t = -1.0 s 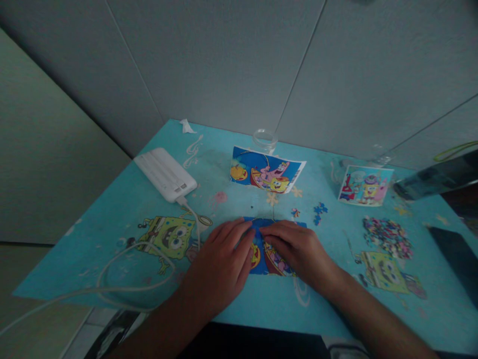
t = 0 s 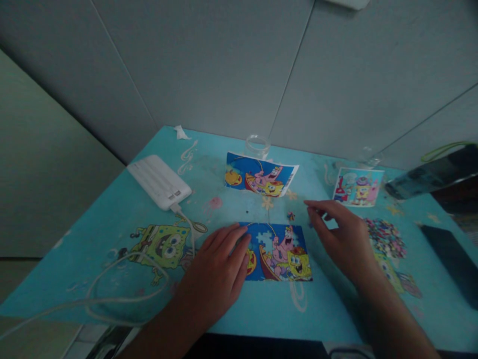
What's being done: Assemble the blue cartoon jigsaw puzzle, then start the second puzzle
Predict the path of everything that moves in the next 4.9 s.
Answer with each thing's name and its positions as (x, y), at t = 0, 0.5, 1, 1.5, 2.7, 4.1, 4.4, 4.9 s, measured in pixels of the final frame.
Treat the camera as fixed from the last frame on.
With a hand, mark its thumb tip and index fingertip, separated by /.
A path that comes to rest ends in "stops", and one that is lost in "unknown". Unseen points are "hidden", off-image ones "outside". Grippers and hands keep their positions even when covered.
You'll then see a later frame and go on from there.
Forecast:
pink and blue puzzle piece: (291, 216) (291, 216) (292, 216) (282, 235) (271, 240) stops
right hand: (313, 213)/(305, 205) (306, 215)/(301, 213) (293, 219)/(291, 214) (284, 233)/(281, 233) (277, 244)/(271, 243) (280, 244)/(272, 239) (279, 244)/(274, 244) (275, 247)/(274, 249)

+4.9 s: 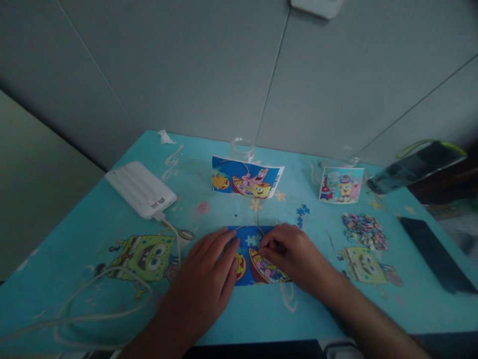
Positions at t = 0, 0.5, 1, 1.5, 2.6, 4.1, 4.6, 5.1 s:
blue puzzle piece: (300, 221) (300, 221) (298, 223) (281, 230) (263, 234) stops
right hand: (264, 249)/(264, 251) (307, 220)/(307, 219) (300, 226)/(301, 221) (284, 234)/(281, 233) (266, 240)/(260, 235) (272, 237)/(265, 233) (262, 245)/(258, 237) (269, 241)/(266, 235)

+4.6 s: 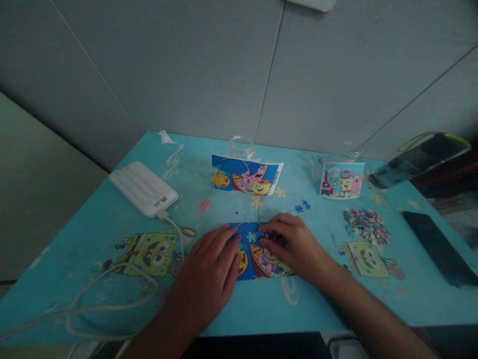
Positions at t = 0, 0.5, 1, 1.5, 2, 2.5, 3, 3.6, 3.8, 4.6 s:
blue puzzle piece: (263, 233) (265, 232) (267, 228) (263, 231) (259, 236) (257, 239) (298, 209) (290, 224) (290, 223) (285, 233)
right hand: (263, 241)/(259, 233) (270, 236)/(266, 231) (276, 227)/(265, 224) (268, 237)/(260, 230) (263, 244)/(259, 232) (265, 245)/(260, 240) (300, 214)/(296, 205) (295, 226)/(292, 226) (296, 224)/(290, 225) (286, 234)/(286, 236)

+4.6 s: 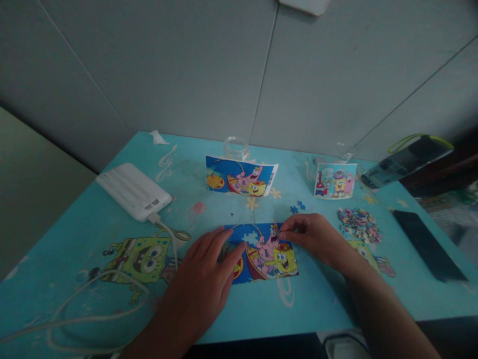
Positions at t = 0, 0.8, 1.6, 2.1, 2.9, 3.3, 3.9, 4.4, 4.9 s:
blue puzzle piece: (301, 205) (301, 205) (301, 205) (279, 221) (253, 235) (252, 237) (255, 237) (255, 236) hidden
right hand: (281, 235)/(281, 237) (281, 235)/(285, 237) (302, 209)/(303, 209) (287, 218)/(277, 220) (258, 236)/(249, 232) (256, 239)/(243, 232) (263, 230)/(261, 230) (293, 212)/(298, 211) (294, 212)/(295, 208)

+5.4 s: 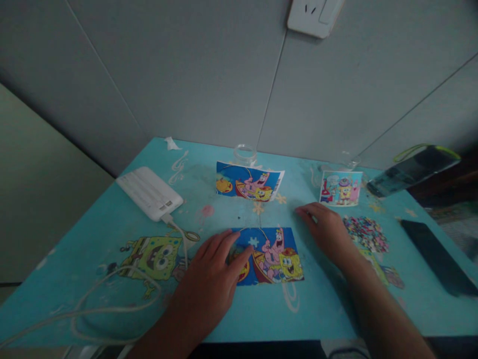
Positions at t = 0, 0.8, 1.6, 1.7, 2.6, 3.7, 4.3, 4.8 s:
blue puzzle piece: (297, 211) (255, 239) (254, 244) (252, 245) (253, 240) stops
right hand: (301, 213)/(296, 214) (265, 242)/(255, 235) (259, 251)/(254, 245) (259, 255)/(251, 245) (258, 241)/(257, 240) (256, 243)/(256, 240) (260, 247)/(256, 244) (263, 248)/(253, 241)

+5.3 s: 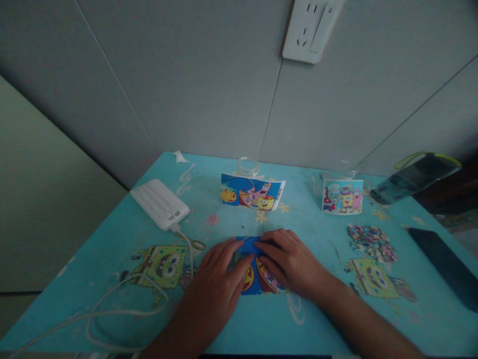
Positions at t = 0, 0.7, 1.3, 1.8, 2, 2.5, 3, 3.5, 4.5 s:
blue cartoon jigsaw puzzle: (264, 265) (264, 265) (271, 273) (269, 261) (268, 255) (257, 208) (256, 191) (255, 193) (253, 196)
blue cartoon reference card: (252, 193) (252, 193) (252, 193) (251, 194) (251, 187) (261, 163) (260, 160) (261, 161) (257, 164)
clear plastic jar: (247, 170) (247, 170) (247, 170) (251, 168) (255, 164) (262, 146) stops
left hand: (239, 271)/(254, 256) (241, 271)/(251, 264) (256, 291)/(267, 277) (287, 275)/(287, 243) (282, 267)/(285, 239) (270, 218)/(272, 198) (267, 198)/(267, 182) unknown
right hand: (263, 260)/(254, 247) (259, 266)/(252, 248) (285, 215)/(281, 202) (249, 186)/(249, 172) (253, 180)/(253, 172) (261, 154)/(261, 148) (260, 157)/(260, 149) (270, 157)/(266, 135) (271, 154)/(269, 138)

